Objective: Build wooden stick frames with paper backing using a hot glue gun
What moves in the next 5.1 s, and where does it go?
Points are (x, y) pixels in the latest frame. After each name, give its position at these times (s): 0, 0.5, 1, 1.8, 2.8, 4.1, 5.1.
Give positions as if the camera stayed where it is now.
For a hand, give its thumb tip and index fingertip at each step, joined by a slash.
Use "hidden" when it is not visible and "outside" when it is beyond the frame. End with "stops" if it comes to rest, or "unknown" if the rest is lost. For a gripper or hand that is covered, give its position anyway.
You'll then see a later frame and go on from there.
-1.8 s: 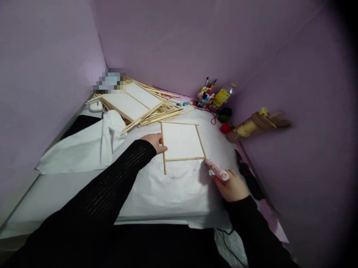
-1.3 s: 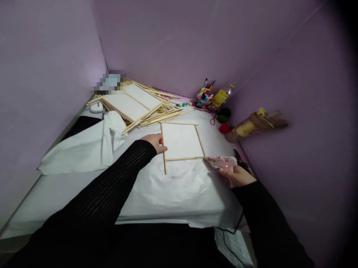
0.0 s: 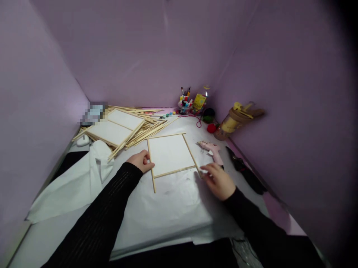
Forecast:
right hand: (205, 173)/(201, 168) (201, 181)/(191, 166) (200, 180)/(191, 167) (198, 177)/(191, 168) (199, 174)/(193, 171) (197, 175)/(192, 168) (196, 174)/(191, 167)

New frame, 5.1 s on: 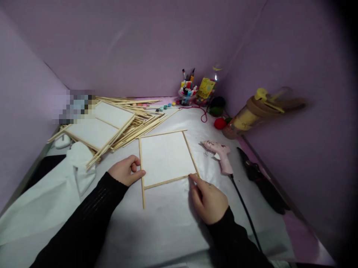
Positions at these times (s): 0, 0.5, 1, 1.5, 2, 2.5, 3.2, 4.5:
right hand: (196, 186)/(191, 175) (194, 189)/(191, 175) (195, 191)/(191, 184) (195, 192)/(190, 188) (195, 193)/(196, 196) (193, 190)/(193, 192) (193, 191)/(191, 186) (191, 191)/(190, 188)

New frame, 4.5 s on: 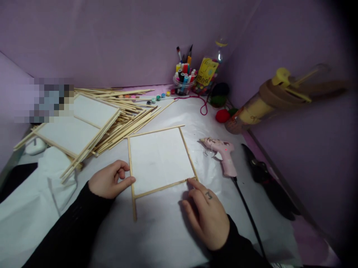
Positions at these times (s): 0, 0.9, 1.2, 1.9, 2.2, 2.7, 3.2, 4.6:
left hand: (136, 178)/(127, 172) (135, 177)/(126, 172) (135, 178)/(127, 172) (134, 179)/(127, 172) (132, 179)/(126, 170) (174, 185)/(178, 179) (177, 188)/(180, 182) (173, 190)/(180, 184)
right hand: (188, 201)/(187, 197) (189, 201)/(191, 206) (188, 201)/(190, 208) (187, 199)/(194, 205) (188, 201)/(193, 205) (203, 190)/(199, 187) (201, 191)/(197, 179) (201, 191)/(197, 181)

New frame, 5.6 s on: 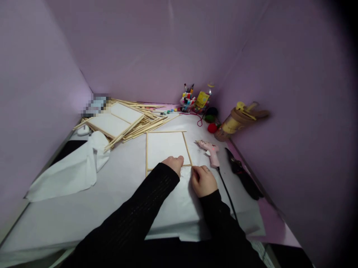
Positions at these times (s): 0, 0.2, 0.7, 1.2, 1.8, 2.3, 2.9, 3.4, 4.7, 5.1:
pink hot glue gun: (210, 149) (210, 149) (210, 150) (214, 160) (208, 163) (208, 161) (207, 161) (209, 163) (210, 164) (219, 157)
right hand: (194, 173)/(191, 169) (206, 168)/(206, 161) (206, 156)/(216, 154) (215, 171)/(216, 166) (210, 172)/(207, 162) (209, 170)/(207, 160) (208, 170)/(207, 161) (211, 172)/(210, 164) (212, 173)/(210, 164) (215, 165)/(221, 165)

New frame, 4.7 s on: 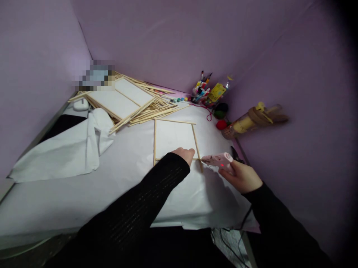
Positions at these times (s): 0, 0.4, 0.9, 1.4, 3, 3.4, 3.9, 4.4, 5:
pink hot glue gun: (220, 160) (229, 155) (225, 139) stops
thin wooden stick: hidden hidden hidden hidden hidden (203, 93) (188, 130) (181, 134) (181, 136)
left hand: (185, 162)/(190, 157) (185, 161)/(190, 158) (183, 160)/(189, 159) (191, 155)/(193, 153) (185, 104)/(181, 100) (210, 54)/(196, 58) (175, 117)/(165, 117) (148, 125)/(149, 123) (154, 147)/(151, 145)
right hand: (221, 169)/(219, 160) (225, 162)/(229, 162) (222, 143)/(228, 142) (223, 163)/(232, 151) (204, 135)/(198, 137) (210, 135)/(205, 129) (211, 140)/(208, 138) (207, 137)/(202, 137) (206, 138)/(203, 142)

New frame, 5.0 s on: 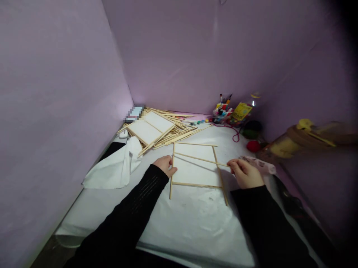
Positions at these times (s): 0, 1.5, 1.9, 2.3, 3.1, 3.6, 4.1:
thin wooden stick: (201, 159) (192, 165) (190, 163) stops
left hand: (175, 168)/(172, 166) (166, 168)/(166, 164) (167, 163)/(166, 162) (166, 162)/(167, 163) (167, 162)/(168, 164) (167, 162)/(169, 162) (166, 163)/(167, 159)
right hand: (230, 162)/(228, 166) (219, 161)/(218, 165) (217, 163)/(215, 164) (216, 165)/(214, 166) (215, 165)/(213, 168) stops

